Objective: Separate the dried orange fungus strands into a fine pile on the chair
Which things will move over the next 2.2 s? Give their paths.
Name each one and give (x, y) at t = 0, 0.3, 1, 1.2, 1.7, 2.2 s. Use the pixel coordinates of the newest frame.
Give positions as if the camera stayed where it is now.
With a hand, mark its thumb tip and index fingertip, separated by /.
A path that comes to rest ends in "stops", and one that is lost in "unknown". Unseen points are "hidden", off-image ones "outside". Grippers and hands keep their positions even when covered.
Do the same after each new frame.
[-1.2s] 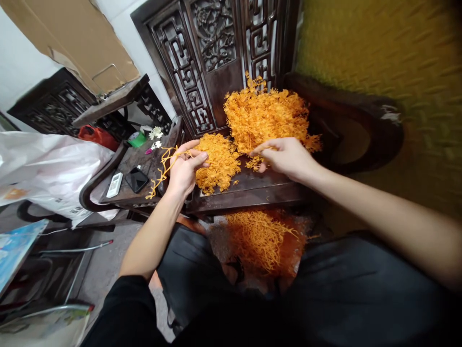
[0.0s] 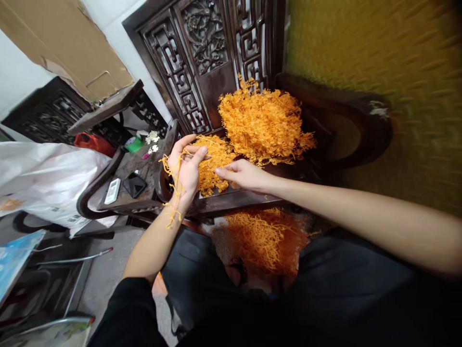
branched orange fungus strand: (175, 181) (176, 165) (175, 170) (171, 174) (144, 173) (246, 223)
left hand: (206, 144)/(193, 136) (184, 132)/(173, 126) (194, 135)/(181, 129) (187, 136)/(172, 129) (160, 132)/(141, 132) (234, 211)/(238, 210)
right hand: (211, 173)/(225, 185) (210, 208)/(222, 217) (205, 186)/(213, 199) (206, 200)/(212, 209) (232, 224)/(240, 225) unknown

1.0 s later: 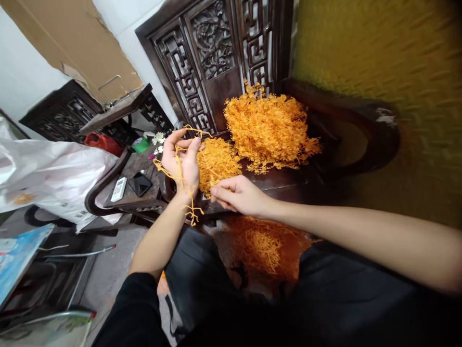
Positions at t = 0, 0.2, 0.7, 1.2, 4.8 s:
branched orange fungus strand: (181, 172) (177, 175) (152, 174) (248, 226) hidden
left hand: (200, 138)/(188, 133) (193, 140)/(179, 133) (168, 135)/(150, 135) (237, 214)/(241, 213) (227, 208)/(230, 200)
right hand: (209, 188)/(217, 201) (209, 202)/(216, 211) (234, 227)/(242, 228) unknown

